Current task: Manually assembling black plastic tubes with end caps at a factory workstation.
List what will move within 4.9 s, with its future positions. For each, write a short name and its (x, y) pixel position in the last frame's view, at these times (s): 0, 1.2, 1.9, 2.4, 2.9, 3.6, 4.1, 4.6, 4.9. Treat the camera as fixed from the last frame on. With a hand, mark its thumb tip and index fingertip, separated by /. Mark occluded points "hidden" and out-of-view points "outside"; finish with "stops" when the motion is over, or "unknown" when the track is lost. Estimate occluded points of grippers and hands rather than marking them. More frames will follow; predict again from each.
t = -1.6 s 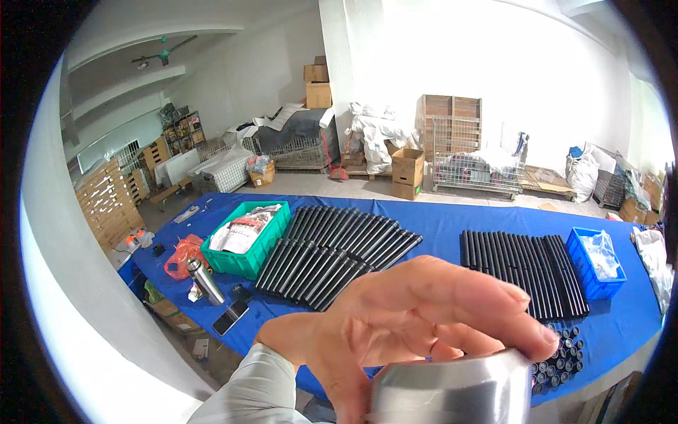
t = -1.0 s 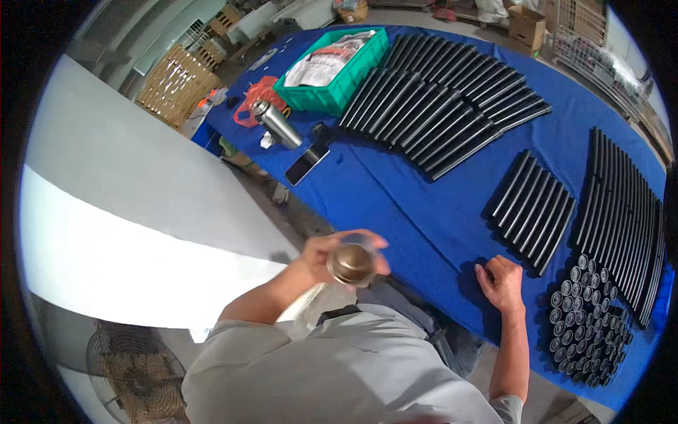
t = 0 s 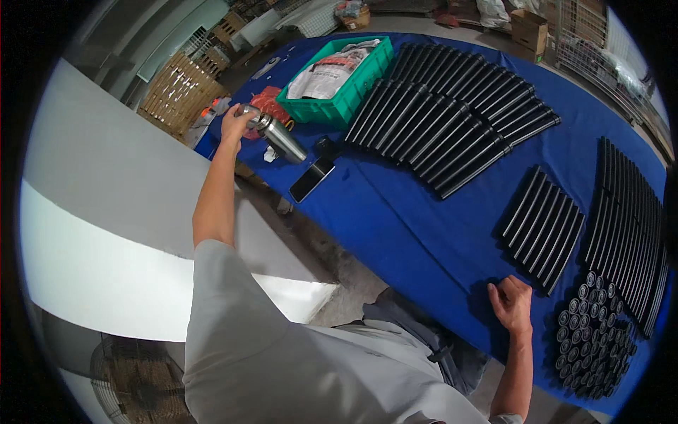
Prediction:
right hand: (492, 287)/(502, 295) (482, 283)/(492, 290) (483, 284)/(492, 290) (483, 282)/(493, 289) (484, 281)/(494, 288) (482, 279)/(492, 286) (495, 287)/(504, 297) stops

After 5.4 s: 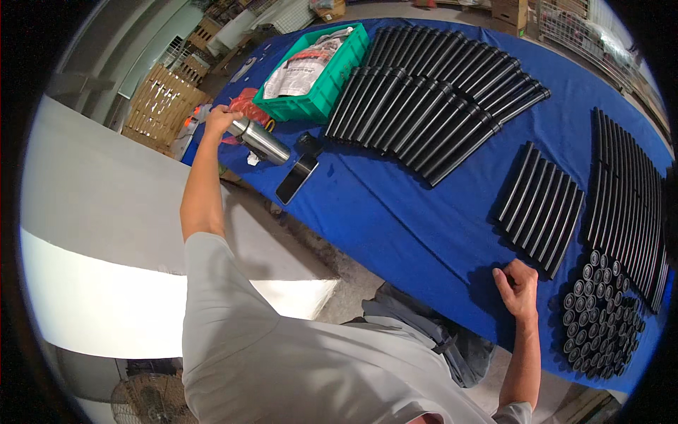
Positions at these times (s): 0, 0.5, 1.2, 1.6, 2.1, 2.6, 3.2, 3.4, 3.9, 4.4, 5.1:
stainless steel thermos cup lid: (237, 126) (238, 125) (221, 133) (244, 123) stops
black plastic tube: (515, 181) (515, 181) (515, 181) (515, 181) (500, 170) (491, 174) (472, 210) (471, 209) (468, 211) (425, 253) (448, 260)
left hand: (242, 112)/(229, 112) (240, 111)/(228, 108) (223, 110)/(206, 111) (392, 142)/(392, 150) (492, 179)/(492, 160) (485, 190)/(492, 164) (458, 236)/(470, 206) (457, 235)/(469, 205) (459, 233)/(472, 212) (422, 259)/(426, 241) (425, 259)/(432, 242)
right hand: (497, 271)/(508, 280) (495, 271)/(506, 281) (484, 268)/(495, 276) (486, 270)/(496, 277) (479, 269)/(489, 274) (528, 274)/(537, 280) (562, 311)/(571, 288) (560, 310)/(570, 287) (520, 297)/(531, 276) (438, 291)/(445, 245) (449, 282)/(451, 247)

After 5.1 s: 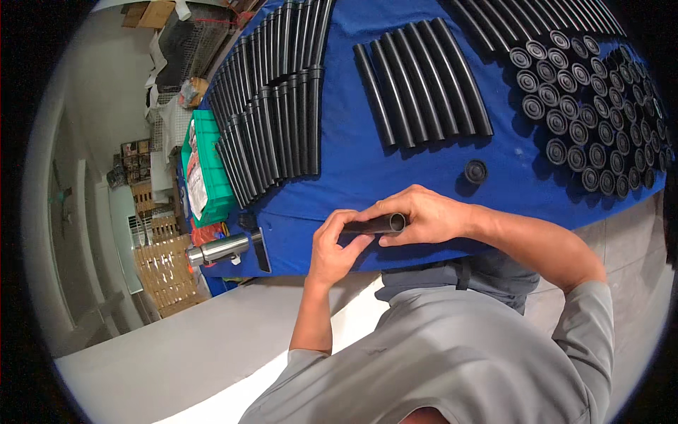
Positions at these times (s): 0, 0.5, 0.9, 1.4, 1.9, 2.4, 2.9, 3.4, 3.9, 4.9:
black plastic tube: (371, 225) (374, 223) (378, 226) (351, 221) (377, 220) (379, 230) (297, 234) (334, 217) (343, 204) (350, 202)
round black end cap: (476, 171) (476, 171) (476, 171) (476, 171) (476, 171) (476, 171) (442, 181) (408, 191) (390, 181) (392, 188)
left hand: (366, 234)/(357, 216) (370, 243)/(367, 225) (373, 250)/(369, 227) (341, 224)/(343, 208) (378, 232)/(362, 211) (375, 251)/(372, 226) (312, 250)/(317, 231) (312, 224)/(324, 203) (355, 203)/(345, 187) (365, 198)/(356, 184)
right hand: (385, 243)/(359, 214) (383, 238)/(372, 220) (388, 238)/(375, 222) (388, 239)/(373, 206) (391, 238)/(370, 213) (391, 241)/(373, 223) (435, 198)/(433, 161) (418, 208)/(406, 180) (394, 198)/(386, 174) (399, 200)/(389, 176)

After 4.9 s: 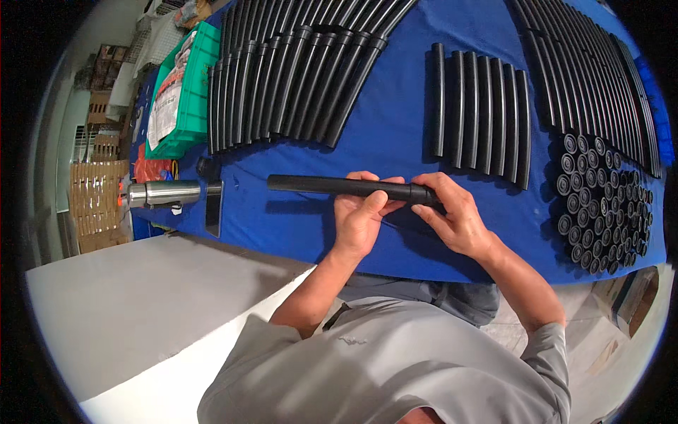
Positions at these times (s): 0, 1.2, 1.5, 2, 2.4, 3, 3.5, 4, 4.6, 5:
black plastic tube: (347, 188) (377, 186) (366, 189) (369, 188) (369, 188) (367, 186) (365, 188) (364, 189) (365, 192) (360, 189)
round black end cap: (421, 195) (442, 206) (435, 202) (444, 200) (439, 208) (439, 207) (437, 206) (436, 205) (432, 204) hidden
left hand: (380, 193)/(373, 174) (352, 188)/(357, 170) (352, 189)/(354, 173) (364, 189)/(360, 177) (363, 187)/(360, 173) (365, 187)/(365, 173) (365, 191)/(363, 178) (362, 192)/(360, 176) (358, 197)/(358, 178) (345, 191)/(348, 170)
right hand: (417, 208)/(417, 180) (421, 214)/(424, 192) (419, 207)/(423, 188) (425, 205)/(425, 191) (421, 203)/(421, 184) (421, 208)/(422, 187) (417, 213)/(415, 195) (415, 208)/(416, 186) (411, 213)/(416, 190) (403, 216)/(408, 190)

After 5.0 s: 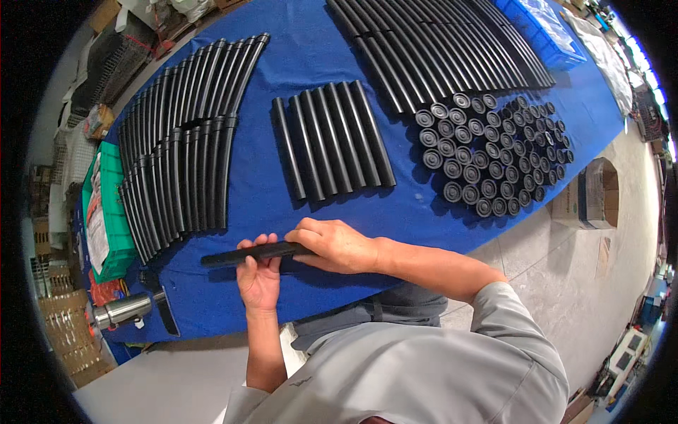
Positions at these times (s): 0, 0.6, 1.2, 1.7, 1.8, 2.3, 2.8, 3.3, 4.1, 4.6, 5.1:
black plastic tube: (257, 253) (259, 254) (256, 254) (256, 255) (257, 254) (265, 250) (267, 251) (266, 248) (271, 260) (161, 196) (159, 193)
round black end cap: hidden hidden hidden hidden hidden (325, 239) (331, 237) (328, 229) (331, 228) (161, 148) (157, 145)
left hand: (249, 259)/(245, 241) (245, 260)/(248, 242) (244, 257)/(248, 242) (240, 260)/(245, 245) (243, 258)/(248, 243) (254, 255)/(256, 240) (258, 257)/(256, 242) (260, 258)/(255, 243) (281, 270)/(269, 249) (165, 204)/(148, 190) (161, 182)/(148, 165)

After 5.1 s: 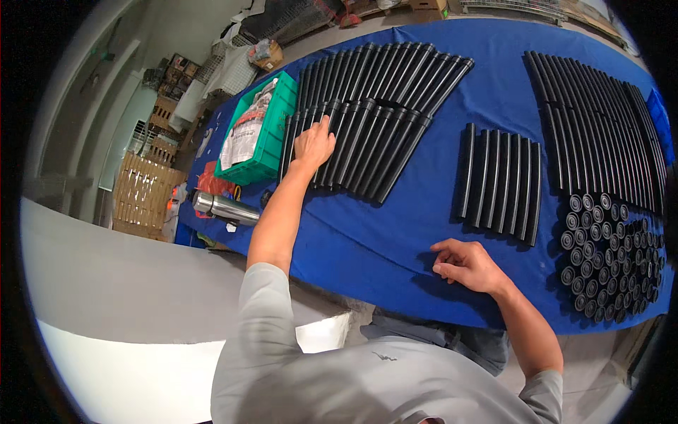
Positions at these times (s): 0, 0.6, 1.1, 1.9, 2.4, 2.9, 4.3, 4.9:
black plastic tube: (467, 171) (467, 171) (467, 171) (467, 171) (462, 168) (442, 186) (447, 186) (453, 185)
round black end cap: (567, 240) (567, 240) (567, 240) (567, 240) (567, 240) (567, 240) (538, 257) (535, 259)
left hand: (331, 134)/(325, 115) (262, 176)/(259, 173) (270, 235)/(258, 223) (272, 225)/(264, 216) (465, 159)/(465, 146) (441, 187)/(447, 169) (453, 189)/(456, 173) (458, 188)/(461, 169)
right hand: (437, 267)/(433, 251) (441, 262)/(436, 248) (429, 267)/(427, 250) (423, 269)/(423, 252) (426, 269)/(426, 256) (592, 200)/(594, 195) (552, 263)/(542, 249) (642, 194)/(643, 172)

